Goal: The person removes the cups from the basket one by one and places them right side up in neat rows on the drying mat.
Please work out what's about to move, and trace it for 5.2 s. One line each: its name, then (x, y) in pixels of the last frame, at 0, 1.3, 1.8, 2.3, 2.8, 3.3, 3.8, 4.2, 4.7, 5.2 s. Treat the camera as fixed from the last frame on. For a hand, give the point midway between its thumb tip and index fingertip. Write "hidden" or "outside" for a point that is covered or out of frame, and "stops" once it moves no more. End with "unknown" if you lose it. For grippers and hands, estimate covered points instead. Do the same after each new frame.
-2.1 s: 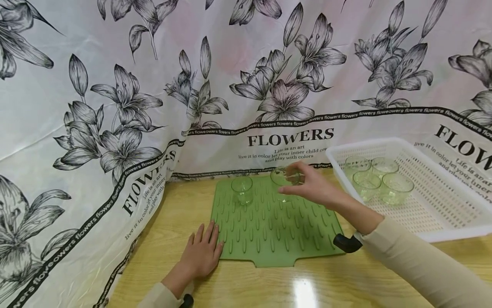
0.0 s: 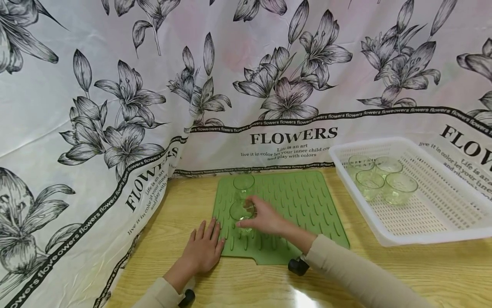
right hand: (244, 212) (244, 213) (245, 213) (254, 213) (264, 213) (275, 210) (296, 207) (313, 202) (338, 198) (367, 193)

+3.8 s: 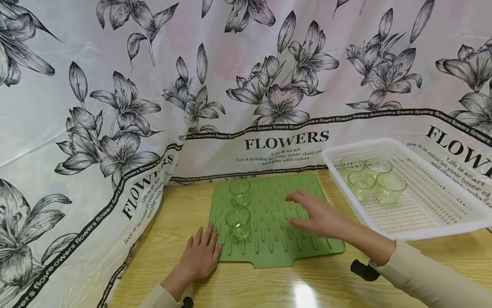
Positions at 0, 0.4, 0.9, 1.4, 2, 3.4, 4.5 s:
right hand: (290, 209) (307, 204) (331, 199) (358, 193) (383, 184) (392, 173) (390, 179)

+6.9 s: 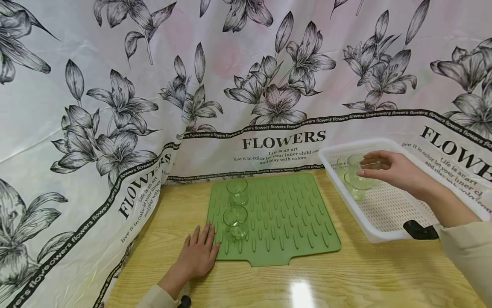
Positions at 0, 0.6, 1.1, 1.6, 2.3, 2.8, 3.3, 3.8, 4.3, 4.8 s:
clear green glass cup: (361, 171) (346, 174) (331, 175) (315, 174) (301, 173) (294, 176) (284, 177) (278, 177) (272, 182) (269, 187)
right hand: (363, 166) (346, 168) (331, 170) (314, 169) (302, 168) (294, 172) (284, 175) (279, 174) (273, 177) (270, 182)

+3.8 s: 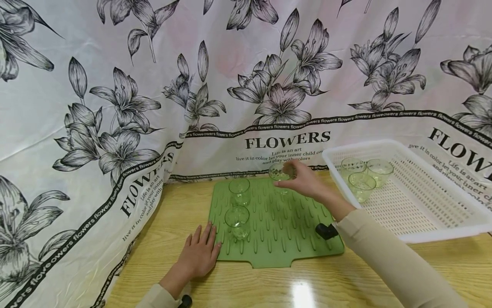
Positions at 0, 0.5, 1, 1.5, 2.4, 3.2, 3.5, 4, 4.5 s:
clear green glass cup: (281, 179) (275, 183) (272, 188) (270, 190) stops
right hand: (282, 175) (276, 178) (273, 183) (271, 185) (270, 186) (270, 184) (271, 183) (277, 182) (286, 188)

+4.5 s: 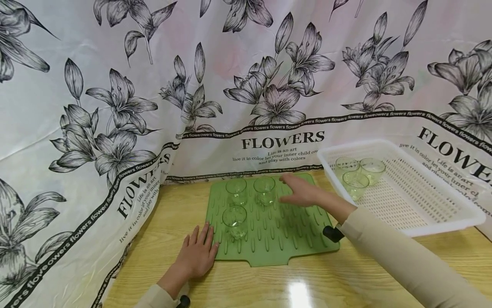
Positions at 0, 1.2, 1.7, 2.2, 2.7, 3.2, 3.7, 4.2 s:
right hand: (282, 188) (330, 185) (360, 173) (363, 173) (358, 178) (354, 182) (354, 181) (356, 177)

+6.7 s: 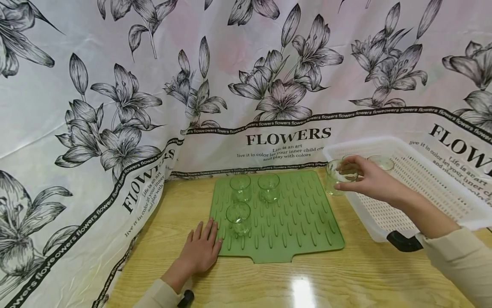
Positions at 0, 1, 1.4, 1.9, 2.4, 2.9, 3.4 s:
clear green glass cup: (340, 177) (307, 193) (296, 202) (286, 212) (281, 216) (278, 217) (275, 218)
right hand: (339, 175) (307, 190) (296, 198) (287, 207) (282, 213) (279, 214) (278, 213)

